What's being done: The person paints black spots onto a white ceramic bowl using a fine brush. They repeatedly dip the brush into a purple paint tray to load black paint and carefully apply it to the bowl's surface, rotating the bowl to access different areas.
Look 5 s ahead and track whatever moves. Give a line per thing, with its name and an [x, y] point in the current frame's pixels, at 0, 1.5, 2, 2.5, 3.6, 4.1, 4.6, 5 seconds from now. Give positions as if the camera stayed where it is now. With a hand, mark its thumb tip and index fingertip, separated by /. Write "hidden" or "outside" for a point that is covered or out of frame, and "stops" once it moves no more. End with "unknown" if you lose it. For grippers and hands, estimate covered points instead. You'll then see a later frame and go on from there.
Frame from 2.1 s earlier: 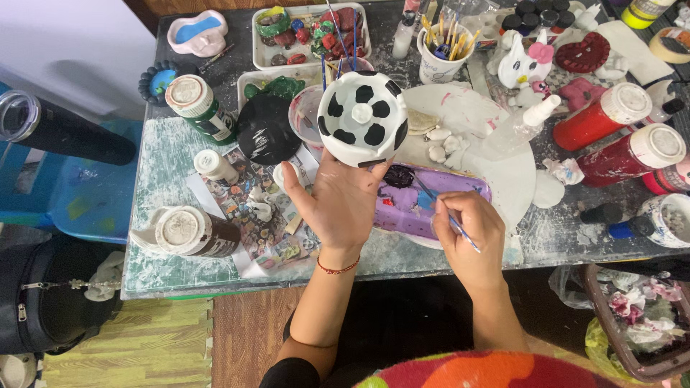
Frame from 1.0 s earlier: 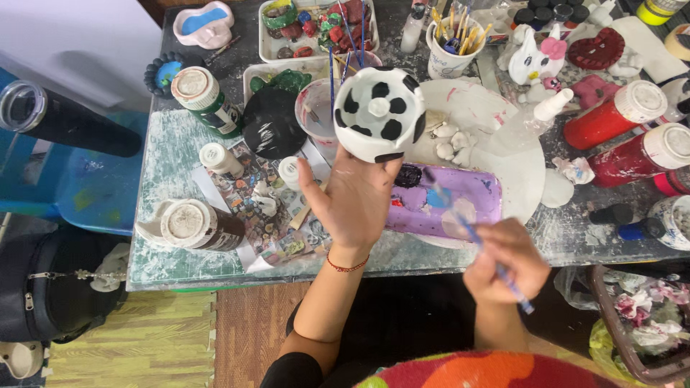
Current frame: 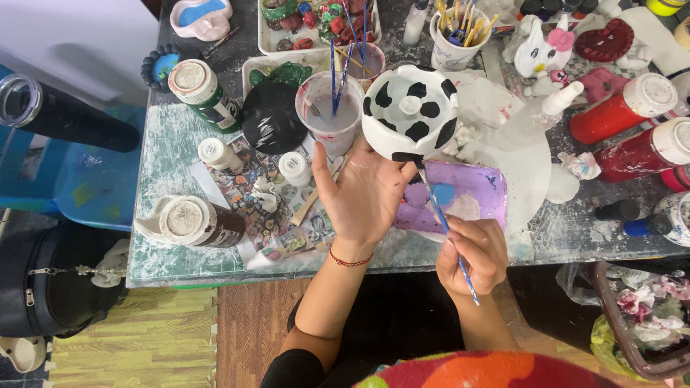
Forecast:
fine blue paintbrush: [447, 232] [442, 236] [444, 235] [472, 218] [473, 218] [486, 217] [452, 235] [453, 231]
left hand: [311, 143]/[389, 116] [317, 145]/[393, 109] [313, 140]/[394, 117] [316, 142]/[396, 111] [316, 140]/[395, 108] [319, 140]/[397, 105] [319, 143]/[395, 111] [320, 143]/[396, 115]
right hand: [447, 237]/[464, 237] [440, 243]/[458, 240] [443, 241]/[461, 240] [488, 225]/[492, 218] [485, 225]/[491, 214] [513, 226]/[508, 217] [461, 257]/[466, 238] [460, 249]/[467, 234]

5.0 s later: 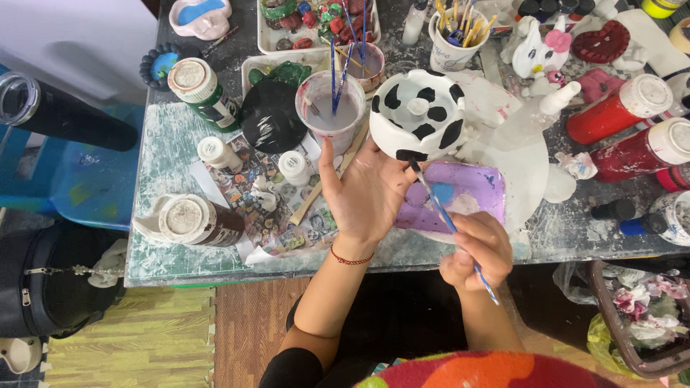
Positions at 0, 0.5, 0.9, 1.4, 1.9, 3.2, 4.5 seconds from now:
white ceramic bowl with black spots: [417, 115] [419, 116] [419, 115] [418, 115] [418, 116] [418, 115] [401, 110]
fine blue paintbrush: [454, 231] [451, 233] [455, 231] [451, 239] [447, 238] [460, 240] [495, 243]
left hand: [322, 142]/[398, 115] [321, 139]/[400, 111] [323, 140]/[400, 116] [322, 140]/[399, 115] [322, 141]/[397, 108] [324, 141]/[399, 108] [315, 161]/[376, 111]
right hand: [461, 248]/[468, 234] [459, 248]/[466, 235] [460, 246]/[467, 232] [460, 257]/[465, 241] [453, 253]/[460, 242] [467, 259]/[481, 250] [523, 259]/[521, 241]

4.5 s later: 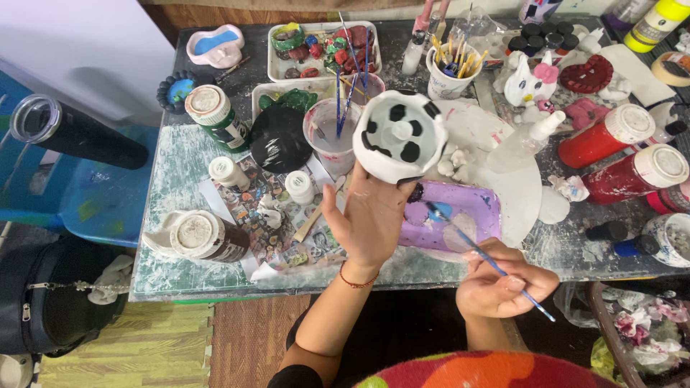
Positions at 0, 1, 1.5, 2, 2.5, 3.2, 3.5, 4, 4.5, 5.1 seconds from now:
white ceramic bowl with black spots: [400, 136] [376, 140] [352, 150] [367, 148] [393, 139] [357, 130] [371, 133] [390, 135] [386, 133] [378, 133]
fine blue paintbrush: [489, 261] [528, 258] [500, 224] [450, 154] [492, 163] [456, 219] [579, 249] [559, 149] hidden hidden
clear spray bottle with white nozzle: [522, 145] [522, 145] [522, 145] [522, 145] [522, 145] [522, 145] [522, 145] [522, 145] [556, 169] [530, 250]
left hand: [320, 181]/[377, 136] [316, 205]/[358, 139] [313, 232]/[330, 154] [306, 211]/[356, 148] [311, 181]/[370, 142] [286, 182]/[342, 129] [304, 181]/[354, 127] [309, 172]/[375, 128] [311, 169]/[371, 125] [304, 173]/[363, 125]
right hand: [516, 276]/[514, 260] [538, 267]/[544, 264] [436, 231]/[479, 237] [373, 194]/[422, 180] [419, 186]/[466, 162] [446, 215]/[455, 214] [611, 271]/[586, 248] [505, 157]/[578, 115] [539, 181]/[597, 128] [503, 263]/[503, 196]

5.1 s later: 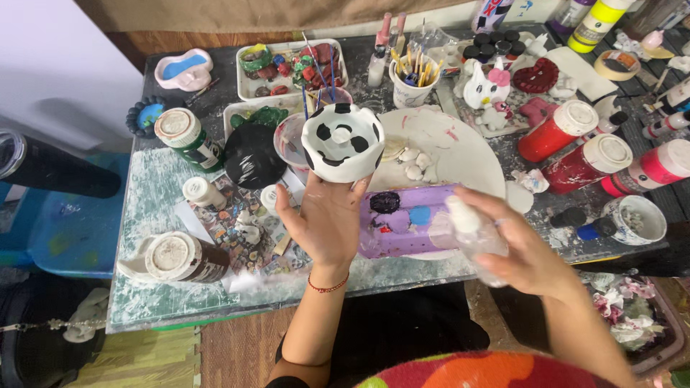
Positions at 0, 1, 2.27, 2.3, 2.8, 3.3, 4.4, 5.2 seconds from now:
fine blue paintbrush: hidden [501, 172] [537, 260] [521, 266] [433, 232] [428, 228] stops
clear spray bottle with white nozzle: [479, 239] [433, 227] [479, 142] stops
left hand: [274, 186]/[329, 136] [269, 183]/[319, 134] [282, 177]/[335, 135] [282, 178]/[335, 135] [285, 177]/[337, 136] [285, 178]/[336, 135] [277, 182]/[326, 136] [283, 181]/[332, 139]
right hand: [468, 256]/[462, 193] [413, 220]/[383, 190] [523, 238]/[487, 204] [511, 246]/[476, 214] [418, 215]/[419, 221] [415, 214]/[418, 216] [414, 209]/[418, 216] [412, 203]/[419, 212]

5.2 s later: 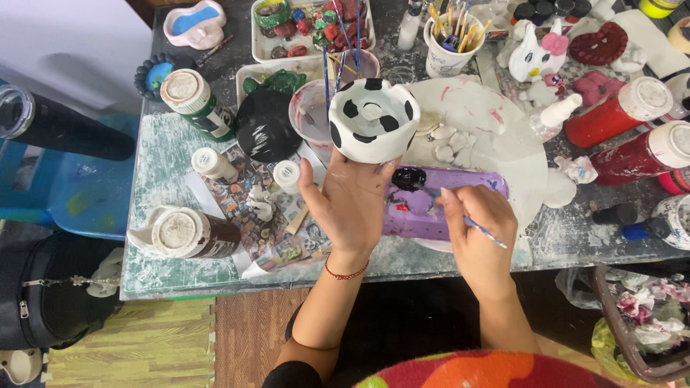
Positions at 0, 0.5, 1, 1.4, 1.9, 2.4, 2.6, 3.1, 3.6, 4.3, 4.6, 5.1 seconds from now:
white ceramic bowl with black spots: [373, 120] [379, 120] [379, 122] [381, 125] [388, 124] [393, 126] [397, 125] stops
fine blue paintbrush: [457, 213] [457, 212] [466, 211] [472, 210] [474, 217] [489, 226] [498, 234] [492, 234] [474, 238] [466, 227] stops
purple paint tray: [445, 204] [445, 204] [445, 204] [445, 204] [445, 204] [465, 209] [473, 207] [470, 206] [462, 207] stops
left hand: [300, 160]/[356, 113] [302, 160]/[363, 115] [306, 159]/[364, 115] [306, 160]/[367, 116] [313, 160]/[371, 116] [320, 157]/[379, 119] stops
right hand: [441, 190]/[448, 201] [439, 192]/[441, 204] [455, 188]/[448, 200] [459, 184]/[452, 200] [468, 190]/[462, 208] [488, 200]/[482, 213] [487, 205]/[483, 221] [481, 209]/[473, 218] [455, 214]/[453, 222] [447, 207]/[453, 214] stops

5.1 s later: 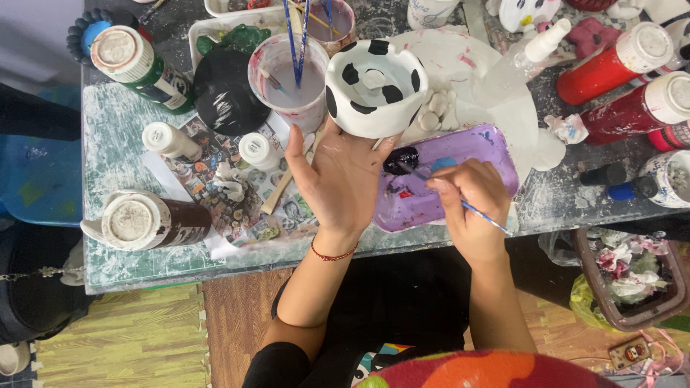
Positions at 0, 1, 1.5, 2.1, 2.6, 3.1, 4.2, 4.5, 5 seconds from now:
fine blue paintbrush: [454, 198] [467, 199] [465, 201] [463, 198] [465, 199] [479, 197] [477, 213] [489, 218] [501, 216]
purple paint tray: [445, 178] [445, 178] [445, 178] [445, 178] [445, 178] [445, 178] [457, 177] [461, 175] [467, 172]
right hand: [435, 179]/[436, 188] [455, 170]/[450, 184] [447, 171]/[441, 188] [445, 171]/[442, 186] [447, 168]/[447, 186] [473, 164]/[459, 179] [460, 181]/[456, 196] [479, 184]/[474, 198] [492, 185]/[480, 200]

